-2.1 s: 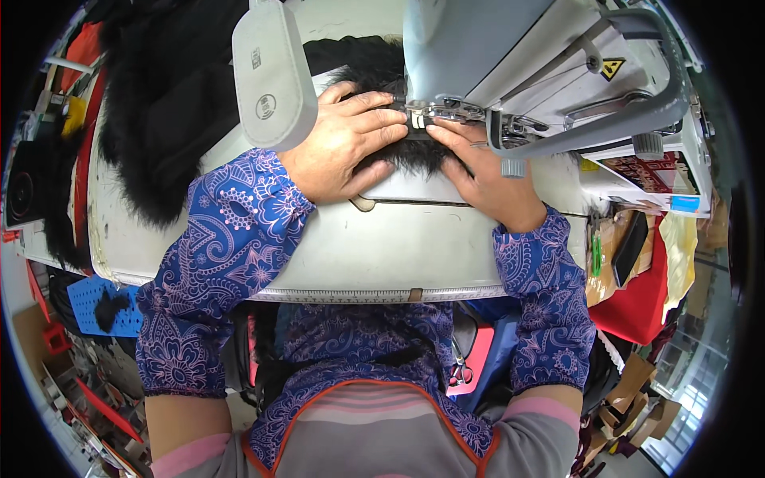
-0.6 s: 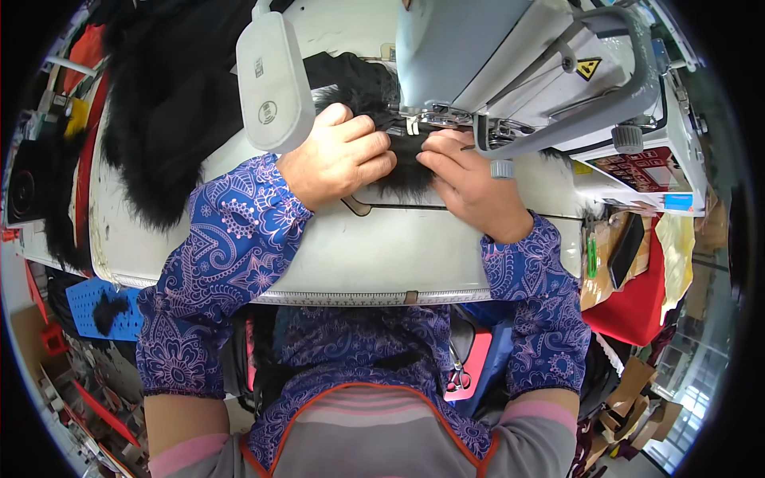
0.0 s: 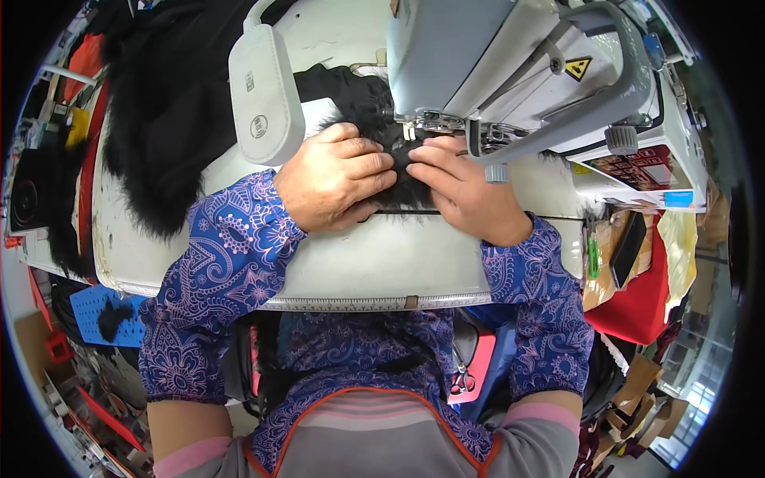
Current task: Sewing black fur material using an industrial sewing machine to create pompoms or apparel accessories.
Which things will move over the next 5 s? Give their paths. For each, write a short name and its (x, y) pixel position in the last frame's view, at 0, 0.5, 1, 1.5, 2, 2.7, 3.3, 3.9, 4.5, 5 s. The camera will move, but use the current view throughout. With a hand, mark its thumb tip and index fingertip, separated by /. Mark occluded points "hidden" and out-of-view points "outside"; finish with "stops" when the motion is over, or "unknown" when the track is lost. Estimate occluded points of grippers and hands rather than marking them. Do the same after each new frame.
left hand: (367, 206)/(390, 177) (362, 191)/(385, 165) (377, 191)/(389, 155) (380, 180)/(395, 146) (377, 177)/(396, 144) (375, 172)/(400, 140) (371, 162)/(387, 145) (356, 188)/(379, 171) (374, 180)/(391, 148) (374, 176)/(391, 142)
right hand: (437, 182)/(423, 167) (435, 184)/(419, 167) (442, 173)/(428, 155) (448, 163)/(432, 142) (446, 162)/(431, 142) (446, 156)/(431, 138) (436, 170)/(424, 152) (443, 177)/(425, 163) (443, 168)/(427, 148) (441, 162)/(424, 142)

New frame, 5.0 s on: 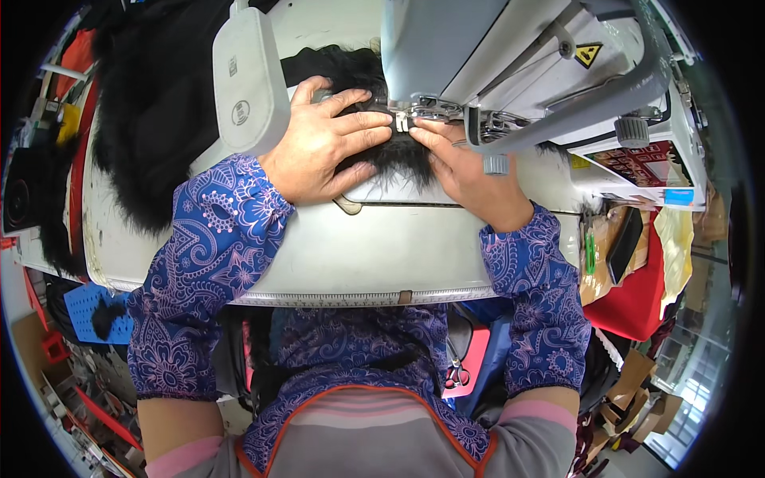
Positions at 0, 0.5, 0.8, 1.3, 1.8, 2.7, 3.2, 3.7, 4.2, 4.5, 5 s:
left hand: (367, 167)/(385, 132) (354, 160)/(377, 133) (334, 142)/(360, 126) (354, 174)/(376, 160) (348, 183)/(370, 166) (367, 165)/(384, 146) (374, 163)/(391, 148) (361, 182)/(383, 160) (362, 189)/(380, 165) (358, 187)/(377, 168) (369, 168)/(386, 138)
right hand: (436, 153)/(418, 133) (438, 153)/(420, 132) (434, 164)/(420, 141) (428, 180)/(411, 163) (431, 181)/(410, 157) (432, 174)/(416, 149) (428, 168)/(423, 148) (437, 176)/(410, 158) (439, 169)/(412, 156) (437, 170)/(412, 155) (449, 158)/(423, 140)

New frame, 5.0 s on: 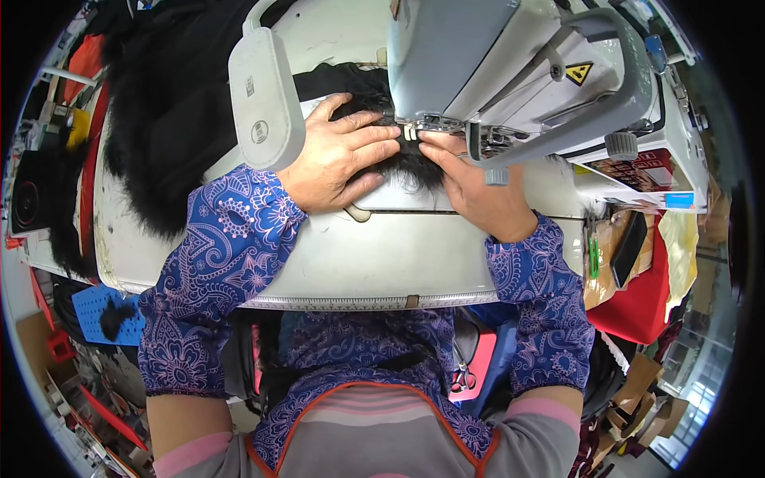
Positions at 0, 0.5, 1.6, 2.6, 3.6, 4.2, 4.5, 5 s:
black fur-trimmed garment: (191, 88) (191, 89) (194, 95) (185, 88) (206, 47) (211, 73) (209, 67) (204, 76)
left hand: (377, 177)/(393, 148) (375, 180)/(392, 153) (383, 180)/(400, 140) (273, 117)/(272, 93) (118, 38)/(115, 31) (153, 84)/(145, 82) (217, 132)/(218, 109) (154, 71)/(157, 46)
right hand: (454, 167)/(429, 149) (449, 164)/(419, 146) (454, 157)/(427, 138) (452, 164)/(445, 152) (432, 184)/(440, 182) (304, 212)/(294, 200) (185, 107)/(209, 40) (228, 64)/(238, 46)

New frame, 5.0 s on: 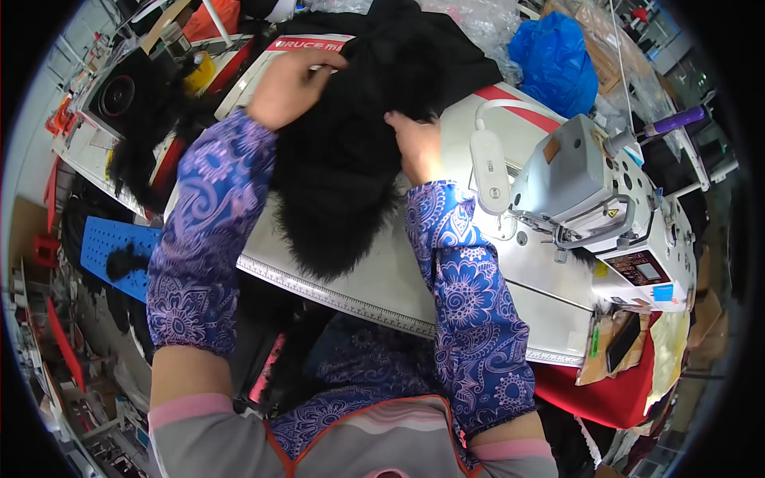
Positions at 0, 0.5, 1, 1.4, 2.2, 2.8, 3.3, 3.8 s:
black fur-trimmed garment: (365, 108) (307, 77) (362, 97) (359, 102) (346, 136) (343, 131) (360, 149) (346, 155)
left hand: (332, 77)/(341, 58) (291, 67)/(296, 60) (304, 103)/(312, 93) (308, 110)/(317, 98) (289, 125)/(297, 111) (258, 135)/(267, 117) (205, 140)/(214, 116) (381, 299)/(393, 281)
right hand: (385, 108)/(394, 98) (331, 116)/(340, 92) (282, 140)/(287, 99) (276, 156)/(286, 116) (350, 108)/(364, 97) (331, 159)/(345, 113) (389, 122)/(395, 121) (391, 240)/(379, 203)

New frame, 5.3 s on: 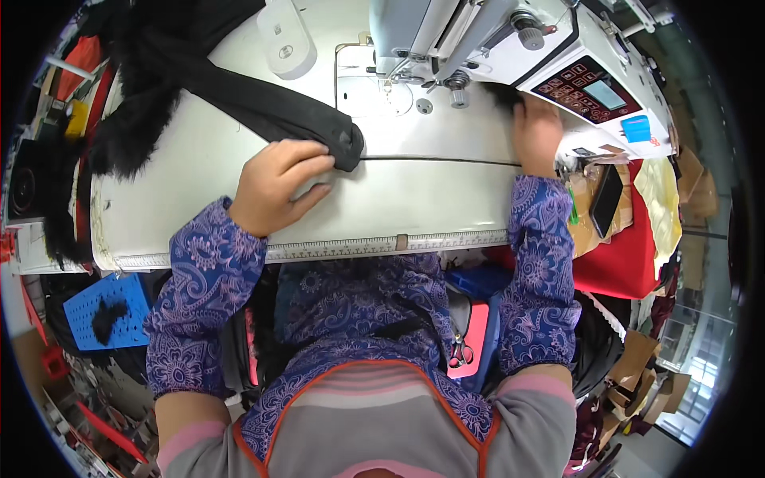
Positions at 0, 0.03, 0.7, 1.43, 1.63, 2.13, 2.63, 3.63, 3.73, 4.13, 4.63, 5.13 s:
black fur-trimmed garment: (173, 57) (174, 57) (170, 70) (170, 70) (170, 70) (170, 70) (170, 70) (165, 71) (165, 70) (158, 78) (149, 81) (150, 82)
black fur cuff ring: (504, 96) (519, 100) (430, 193) (381, 196) (379, 194) (371, 228) (371, 212) (351, 264) (347, 259) (309, 195) (275, 179) (260, 171)
black fur cuff ring: hidden hidden (471, 105) (511, 105) stops
left hand: (317, 184)/(328, 160) (317, 187)/(327, 163) (403, 228)/(417, 208) (345, 191)/(343, 164) (343, 188)/(339, 161) (366, 203)/(367, 188) (364, 197)/(358, 156) (340, 153)/(332, 141) (329, 159)/(325, 145) (286, 172)/(304, 163) (239, 151)/(260, 146) (236, 155)/(242, 137)
right hand: (516, 108)/(517, 90) (526, 107)/(529, 92) (444, 180)/(442, 159) (425, 176)/(412, 178) (423, 175)/(406, 169) (381, 210)/(383, 207) (383, 192)/(375, 197) (385, 257)/(377, 238) (386, 249)/(376, 231) (332, 174)/(328, 155) (285, 164)/(280, 155) (281, 193)/(284, 171)

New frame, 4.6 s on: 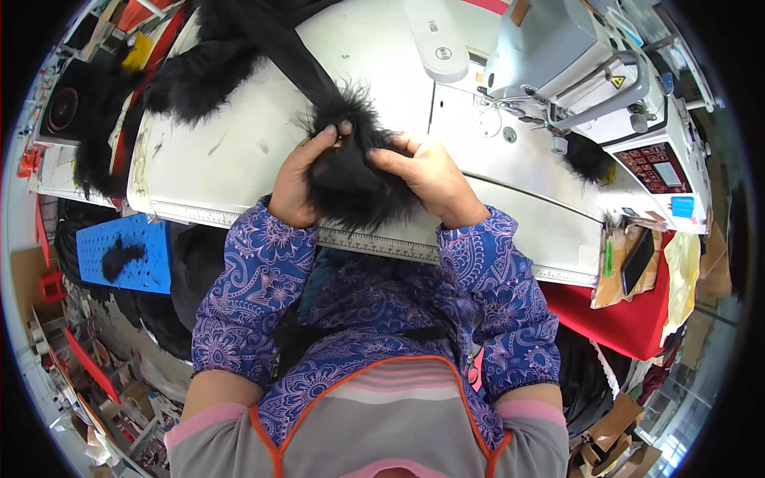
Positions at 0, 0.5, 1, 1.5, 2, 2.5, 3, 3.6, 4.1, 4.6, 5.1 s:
black fur-trimmed garment: (239, 30) (241, 31) (219, 39) (270, 17) (281, 55) (279, 58) (273, 58) (254, 15) (279, 43) stops
black fur cuff ring: (354, 165) (342, 153) (330, 230) (394, 179) (403, 170) (395, 171) (390, 148) (415, 132) (428, 135) (460, 126) (455, 126)
left hand: (325, 127)/(347, 128) (320, 130)/(328, 114) (172, 1)/outside (361, 41)/(357, 37) (391, 170)/(394, 132) (359, 165)/(382, 131) (397, 116)/(405, 106) (365, 1)/outside (411, 142)/(411, 131) (441, 121)/(448, 114) (445, 135)/(455, 128)
right hand: (369, 153)/(361, 142) (360, 180)/(369, 160) (361, 254)/(364, 236) (411, 185)/(419, 182) (412, 177)/(422, 174) (429, 165)/(445, 159) (413, 185)/(440, 141) (440, 170)/(430, 150) (438, 182)/(436, 154) (491, 151)/(491, 141) (477, 152)/(479, 139)

